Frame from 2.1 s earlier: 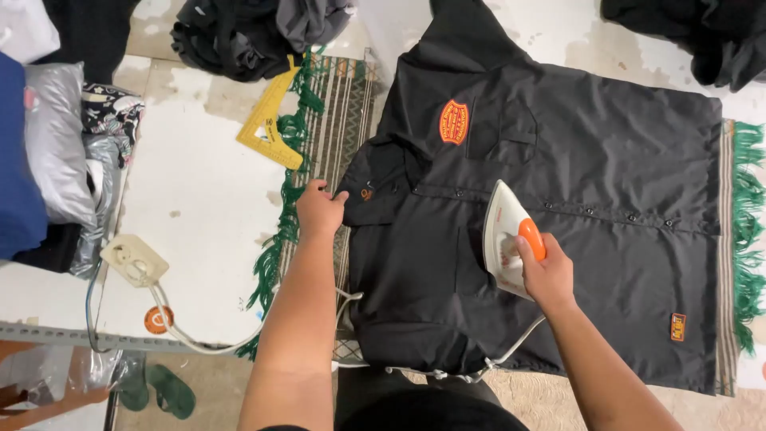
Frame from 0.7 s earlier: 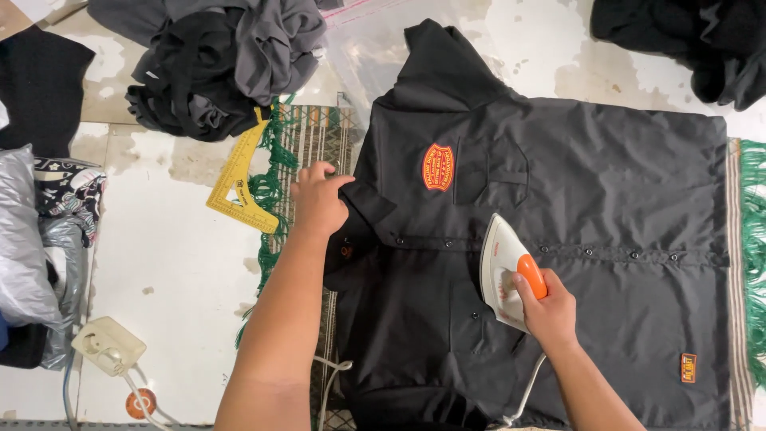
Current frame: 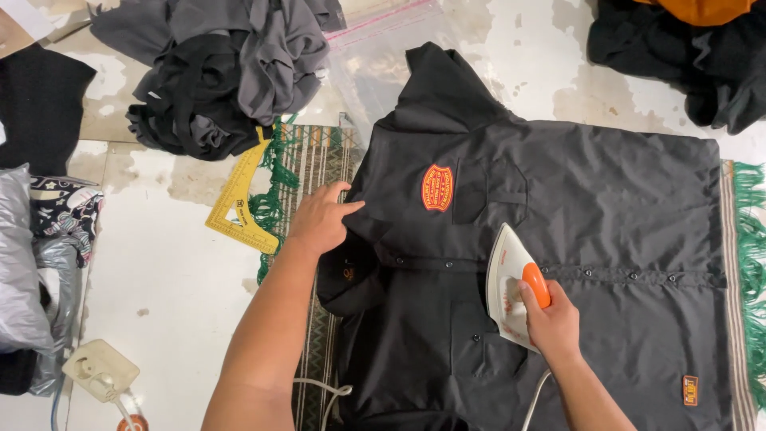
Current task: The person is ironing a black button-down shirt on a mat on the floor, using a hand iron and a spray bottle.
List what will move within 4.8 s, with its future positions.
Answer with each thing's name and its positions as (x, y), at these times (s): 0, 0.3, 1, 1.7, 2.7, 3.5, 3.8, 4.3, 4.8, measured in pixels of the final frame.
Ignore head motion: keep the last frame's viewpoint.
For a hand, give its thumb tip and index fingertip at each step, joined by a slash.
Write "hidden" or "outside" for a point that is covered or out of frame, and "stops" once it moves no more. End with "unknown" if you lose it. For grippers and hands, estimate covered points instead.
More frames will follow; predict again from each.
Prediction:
white iron with orange handle: (515, 287) (500, 287) (492, 282) (498, 284) (490, 286) (481, 292) (481, 291) (494, 295) (483, 298)
left hand: (330, 218)/(363, 205) (350, 180)/(348, 188) (362, 181)/(356, 172) (362, 193)/(346, 176) (333, 206)/(340, 193) (343, 232)/(352, 230) (375, 241)/(367, 234) (362, 271)/(373, 249) (360, 264)/(364, 260)
right hand: (523, 284)/(526, 301) (502, 278)/(515, 300) (493, 275)/(505, 296) (500, 276)/(511, 297) (488, 286)/(498, 294) (481, 290)/(494, 295) (478, 289)/(493, 293) (494, 290)/(506, 297) (480, 293)/(494, 297)

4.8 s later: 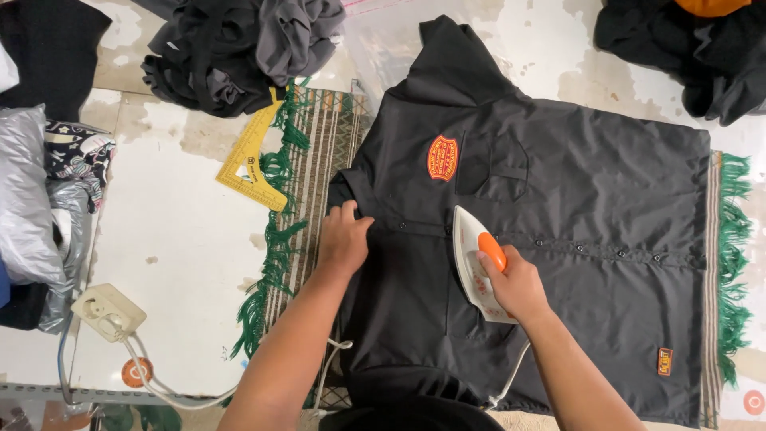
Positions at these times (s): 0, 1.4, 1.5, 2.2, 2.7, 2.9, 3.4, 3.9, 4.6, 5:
white iron with orange handle: (482, 263) (425, 267) (426, 263) (478, 259) (476, 261) (481, 263) (483, 277) (518, 264) (539, 258) (583, 273)
black button-down shirt: (531, 241) (516, 241) stops
left hand: (365, 228)/(369, 225) (380, 222)/(387, 203) (380, 223)/(386, 203) (380, 223)/(386, 204) (378, 223)/(385, 204) (379, 222)/(386, 204) (380, 222)/(385, 202) (379, 222)/(383, 202) stops
right hand: (480, 257)/(492, 263) (416, 250)/(437, 261) (416, 249)/(438, 259) (474, 246)/(491, 258) (471, 244)/(490, 253) (476, 246)/(494, 257) (477, 261)/(495, 272) (514, 249)/(528, 258) (539, 240)/(550, 253) (601, 254)/(597, 277)

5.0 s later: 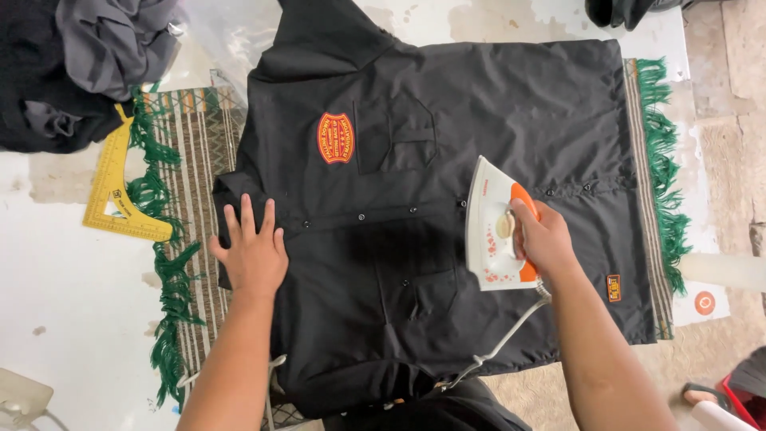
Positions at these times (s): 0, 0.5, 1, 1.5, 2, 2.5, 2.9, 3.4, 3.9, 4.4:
white iron with orange handle: (500, 225) (491, 221) (488, 217) (488, 219) (532, 266) (537, 215) (536, 214) (540, 213) (536, 221) (546, 232)
left hand: (278, 227)/(271, 202) (320, 258)/(295, 228) (319, 258)/(292, 227) (317, 259)/(291, 227) (317, 257)/(288, 226) stops
right hand: (513, 201)/(515, 226) (484, 201)/(502, 211) (483, 196)/(501, 205) (483, 200)/(502, 209) (531, 245)/(548, 266) (538, 194)/(553, 212) (538, 194)/(553, 211) (541, 191)/(554, 210) (537, 199)/(551, 218) (549, 208)/(559, 230)

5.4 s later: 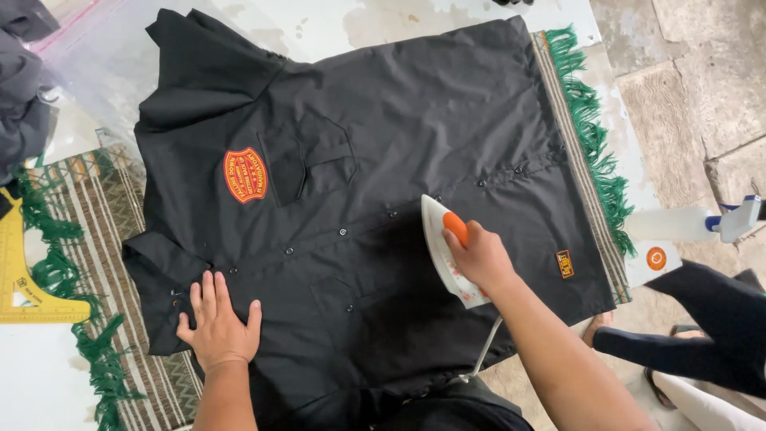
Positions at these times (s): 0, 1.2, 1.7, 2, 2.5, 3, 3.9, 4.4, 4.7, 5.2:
white iron with orange handle: (451, 250) (436, 263) (387, 258) (393, 268) (516, 223) (512, 218) (561, 201) (551, 183) (556, 198) (560, 209)
right hand: (447, 232)/(472, 248) (421, 252)/(445, 257) (378, 241)/(402, 248) (378, 257)/(405, 257) (512, 197)/(531, 219) (508, 194)/(526, 214) (559, 174)/(580, 197) (552, 153)/(568, 170) (556, 173)/(573, 194) (560, 184)/(579, 194)

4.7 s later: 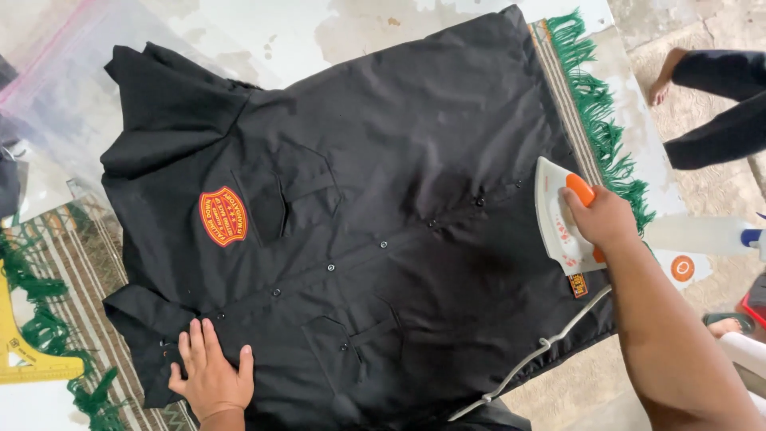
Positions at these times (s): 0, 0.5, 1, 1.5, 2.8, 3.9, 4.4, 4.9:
white iron with orange handle: (566, 215) (571, 227) (569, 224) (567, 187) (566, 250) (560, 240) (554, 251) (420, 290)
right hand: (564, 188)/(586, 209) (569, 201)/(592, 208) (570, 196)/(582, 222) (570, 150)/(588, 169) (566, 221)/(582, 242) (561, 208)/(582, 225) (555, 230)/(579, 246) (410, 289)/(438, 281)

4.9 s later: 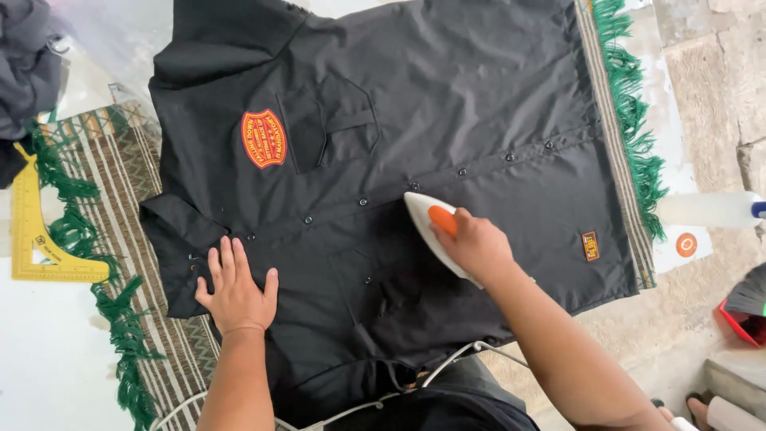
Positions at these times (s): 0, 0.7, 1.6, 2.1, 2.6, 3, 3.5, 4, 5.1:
white iron with orange handle: (443, 233) (500, 274) (572, 306) (418, 296) (318, 302) (306, 304) (299, 297) (277, 338) (285, 343)
black button-down shirt: (385, 196) (385, 196) (385, 196) (394, 190) (382, 199) (348, 239) (357, 220) (363, 214) (368, 212)
left hand: (271, 270)/(237, 241) (267, 279)/(230, 245) (279, 392)/(253, 382) (296, 378)/(288, 381) (287, 381)/(276, 381) (174, 346)/(160, 321) (186, 300)/(180, 291) (193, 291)/(179, 283) (194, 285)/(183, 285)
right hand: (433, 231)/(459, 228) (501, 271)/(522, 274) (568, 300)/(590, 309) (406, 300)/(431, 282) (297, 303)/(326, 280) (282, 301)/(316, 281) (281, 296)/(314, 279) (269, 360)/(294, 330) (275, 360)/(304, 334)

